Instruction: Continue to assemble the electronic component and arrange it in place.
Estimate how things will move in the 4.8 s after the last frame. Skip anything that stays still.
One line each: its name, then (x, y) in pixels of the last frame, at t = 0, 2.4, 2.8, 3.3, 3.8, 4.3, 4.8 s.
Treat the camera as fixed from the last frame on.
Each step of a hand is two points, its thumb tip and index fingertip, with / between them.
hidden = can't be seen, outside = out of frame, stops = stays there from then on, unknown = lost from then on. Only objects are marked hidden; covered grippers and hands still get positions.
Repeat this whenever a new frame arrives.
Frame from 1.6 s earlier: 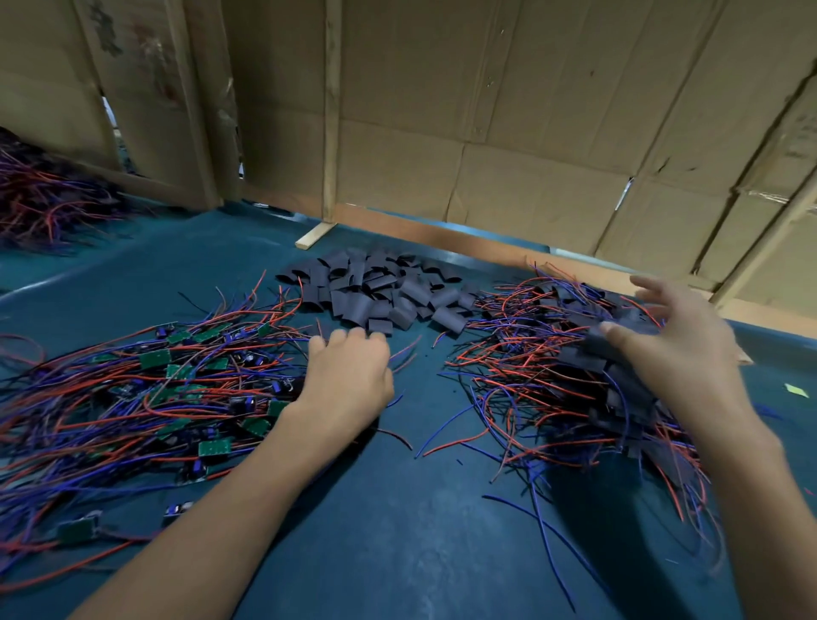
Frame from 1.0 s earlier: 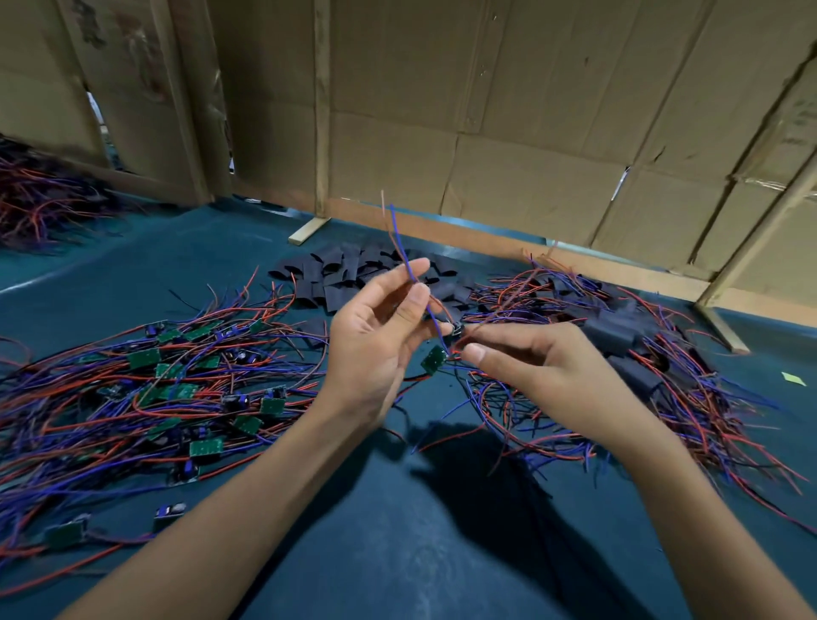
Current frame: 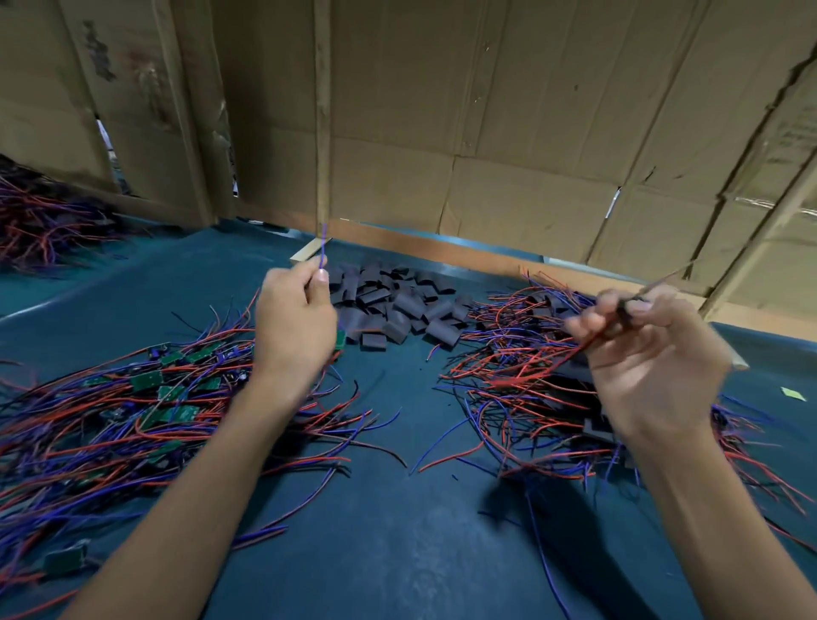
green circuit board with wires: (627, 311) hidden hidden (732, 335) (730, 335) (711, 336) (643, 336)
black heat shrink tube: hidden (511, 441) (517, 463) (515, 460) (518, 480) (519, 484) (501, 436)
left hand: (313, 270)/(323, 257) (521, 467)/(536, 414) (522, 478)/(545, 431) (522, 481)/(539, 437) (518, 503)/(543, 456) (524, 510)/(548, 461) (523, 461)/(522, 404)

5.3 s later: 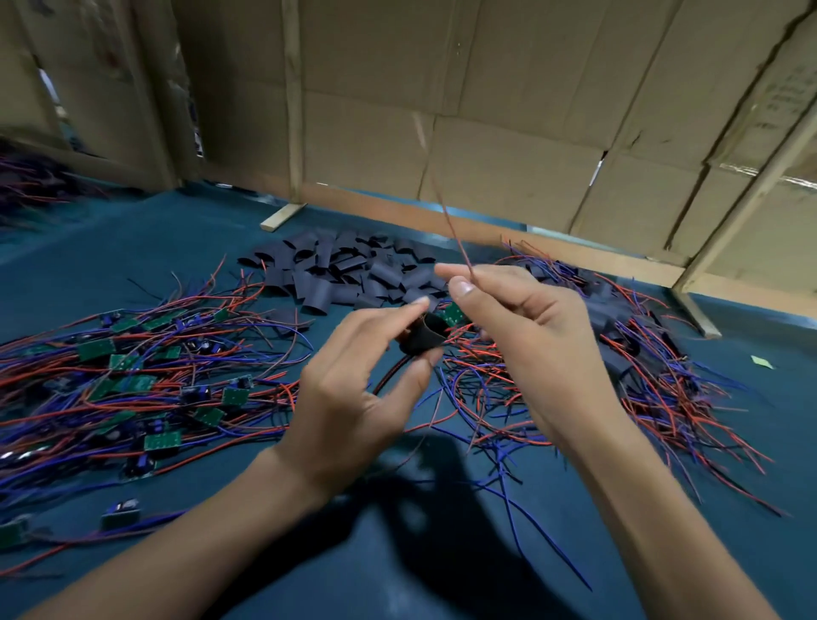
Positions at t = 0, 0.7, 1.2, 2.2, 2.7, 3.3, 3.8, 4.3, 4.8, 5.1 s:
green circuit board with wires: (453, 314) (430, 321) (442, 315) (429, 327) (420, 330) hidden hidden hidden hidden hidden
black heat shrink tube: (423, 334) (418, 329) (417, 330) (418, 332) (410, 335) (598, 307) hidden hidden hidden hidden
green circuit board with wires: hidden hidden hidden hidden hidden hidden (377, 193) (537, 249) (504, 310) (536, 340)
left hand: (423, 348)/(415, 299) (410, 342)/(407, 298) (411, 339)/(412, 302) (412, 343)/(413, 305) (411, 341)/(409, 309) (233, 395)/(247, 389) (395, 181)/(407, 162) (544, 234)/(564, 224) (518, 284)/(527, 291) (514, 289)/(518, 299)
right hand: (457, 288)/(443, 270) (447, 317)/(444, 300) (458, 310)/(460, 302) (440, 327)/(434, 319) (428, 347)/(424, 334) (633, 284)/(666, 296) (561, 266)/(553, 266) (559, 239)/(522, 259) (522, 300)/(507, 291) (519, 315)/(500, 294)

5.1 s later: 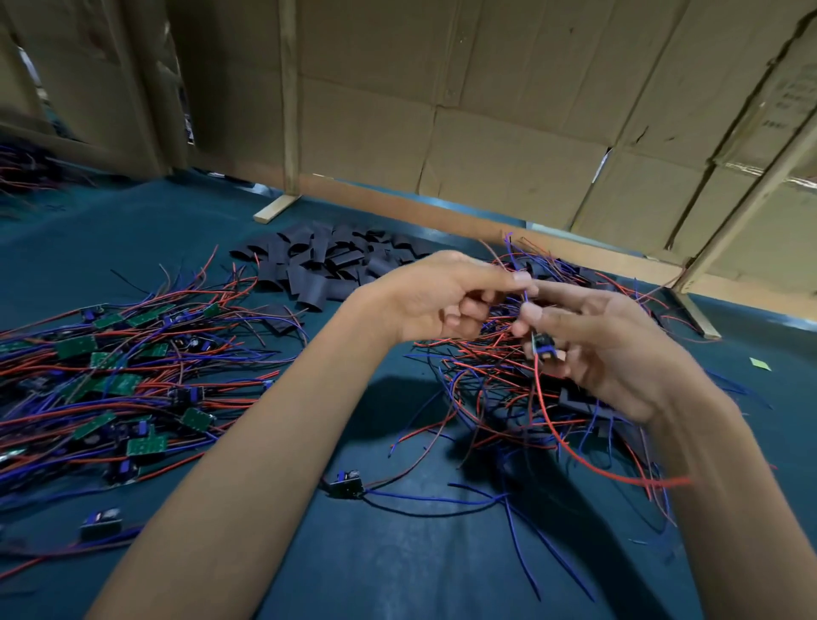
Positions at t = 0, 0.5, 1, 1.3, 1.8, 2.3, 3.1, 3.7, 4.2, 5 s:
green circuit board with wires: (543, 344) (547, 390) (578, 383) (576, 393) (581, 397) (581, 397) (568, 395) (566, 388) (569, 341) (523, 281)
black heat shrink tube: hidden hidden hidden hidden (372, 313) (469, 310) (487, 285) (463, 270) (422, 244) (458, 250)
left hand: (520, 289)/(525, 300) (488, 255)/(490, 255) (367, 326)/(372, 307) (342, 315)/(391, 304) (372, 323)/(389, 304) (460, 335)/(490, 306) (485, 308)/(503, 283) (477, 289)/(483, 281) (426, 264)/(441, 241) (466, 268)/(473, 251)
right hand: (526, 317)/(506, 295) (514, 294)/(485, 306) (541, 280)/(509, 288) (535, 285)/(514, 296) (519, 304)/(513, 307) (511, 296)/(515, 297) (511, 288)/(510, 289) (510, 296)/(511, 280) (521, 296)/(509, 304) (549, 294)/(536, 298)

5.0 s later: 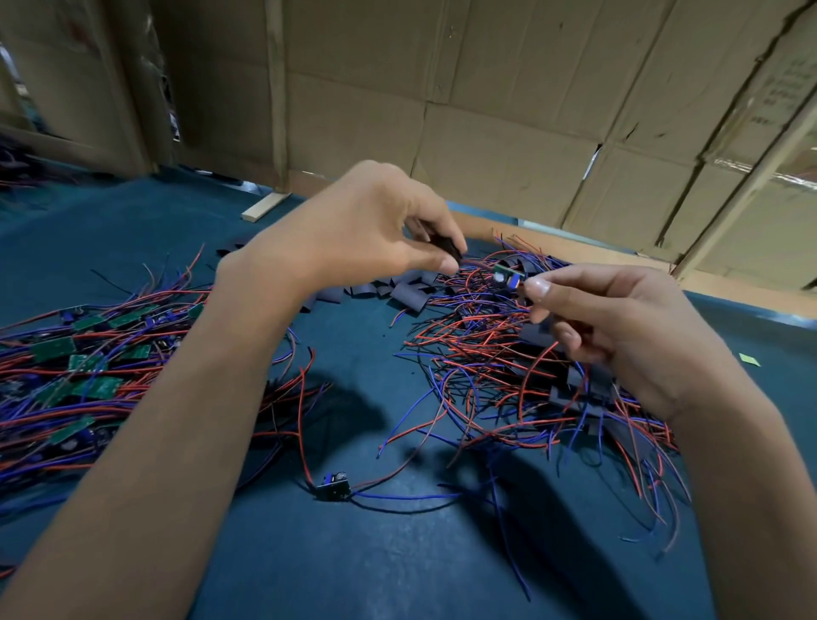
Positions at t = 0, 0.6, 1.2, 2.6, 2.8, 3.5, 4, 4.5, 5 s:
green circuit board with wires: (509, 279) (503, 281) (491, 268) hidden hidden hidden hidden hidden hidden
black heat shrink tube: (444, 248) (472, 280) (479, 266) (507, 279) (516, 287) (578, 288) (549, 292) hidden hidden
green circuit board with wires: hidden hidden hidden hidden hidden hidden (326, 251) (506, 321) (577, 322)
left hand: (453, 266)/(460, 249) (487, 305)/(505, 269) (486, 281)/(492, 262) (514, 274)/(504, 269) (526, 284)/(512, 287) (251, 320)/(236, 303) (358, 166)/(350, 155) (488, 186)/(480, 170) (341, 306)/(379, 309)
right hand: (536, 292)/(523, 295) (534, 271)/(528, 292) (526, 270)/(529, 287) (511, 314)/(507, 299) (527, 315)/(516, 282) (611, 318)/(585, 278) (611, 278)/(602, 235) (495, 279)/(468, 265) (537, 272)/(523, 303)

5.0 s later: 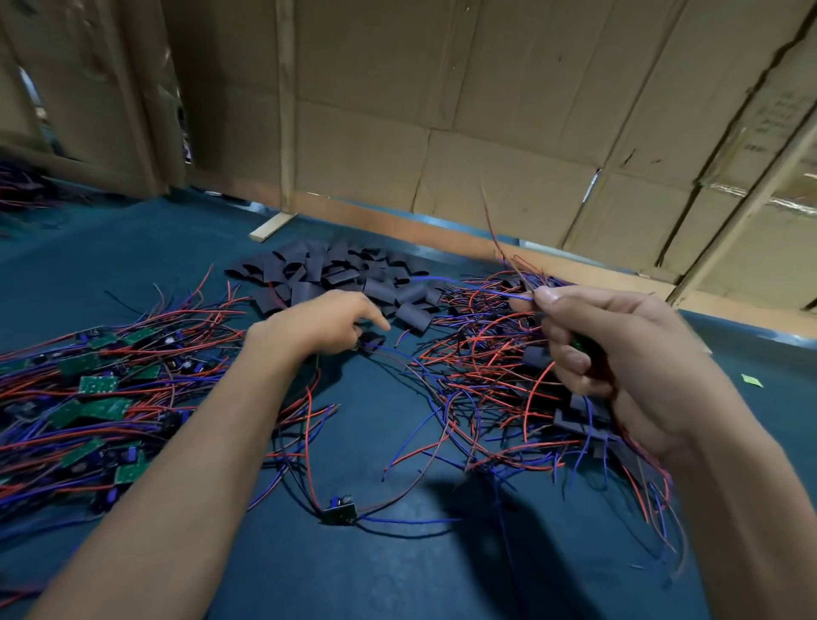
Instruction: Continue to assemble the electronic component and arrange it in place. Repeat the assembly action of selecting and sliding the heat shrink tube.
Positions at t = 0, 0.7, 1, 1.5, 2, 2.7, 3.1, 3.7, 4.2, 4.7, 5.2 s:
green circuit board with wires: (582, 348) (570, 357) (575, 355) (589, 337) (582, 340) (578, 341) (568, 336) (515, 316) (520, 297) hidden hidden
black heat shrink tube: (370, 341) (372, 357) (380, 357) (465, 283) (450, 271) (450, 297) (489, 297) (462, 291) (496, 303) (569, 294) (535, 409)
left hand: (347, 326)/(384, 329) (368, 362)/(379, 337) (381, 364)/(388, 340) (450, 307)/(459, 278) (446, 297)/(452, 263) (447, 317)/(469, 281) (477, 300)/(485, 291) (455, 308)/(477, 280) (492, 316)/(513, 284) (419, 264)/(425, 226) (352, 334)/(363, 314)
right hand: (542, 299)/(528, 328) (530, 301)/(520, 320) (533, 294)/(527, 312) (551, 286)/(545, 301) (544, 293)/(539, 305) (528, 306)/(525, 306) (546, 322)/(513, 282) (555, 309)/(523, 316) (531, 297)/(533, 298) (591, 294)/(591, 297) (602, 292)/(597, 291)

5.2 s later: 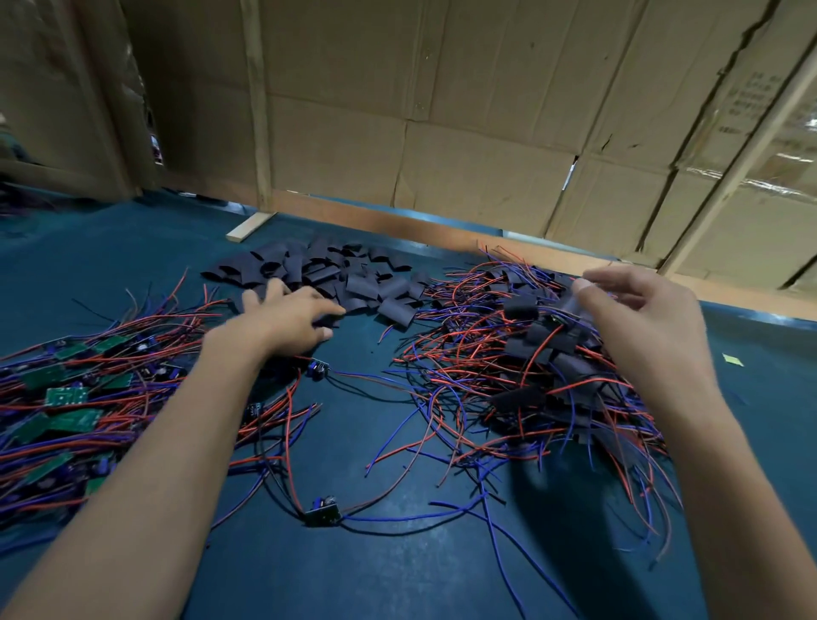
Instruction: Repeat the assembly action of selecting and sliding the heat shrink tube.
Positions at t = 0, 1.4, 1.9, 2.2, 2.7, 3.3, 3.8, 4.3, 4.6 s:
green circuit board with wires: (322, 514) (322, 514) (322, 514) (322, 514) (356, 490) (397, 461) (383, 338) (370, 360) (377, 371)
black heat shrink tube: hidden (583, 303) (613, 300) (600, 306) (608, 308) (587, 317) (596, 291) (569, 305) (562, 304)
left hand: (333, 332)/(345, 311) (416, 507)/(382, 474) (433, 428)/(425, 419) (447, 522)/(411, 477) (425, 491)/(421, 458) (457, 376)/(471, 391) (517, 271)/(530, 278) (500, 300)/(505, 314) (503, 308)/(503, 325)
right hand: (578, 278)/(573, 278) (572, 272)/(540, 274) (601, 250)/(557, 269) (583, 258)/(545, 276) (589, 261)/(553, 278) (573, 264)/(529, 306) (558, 311)/(569, 239) (520, 326)/(530, 257) (515, 323)/(521, 269)

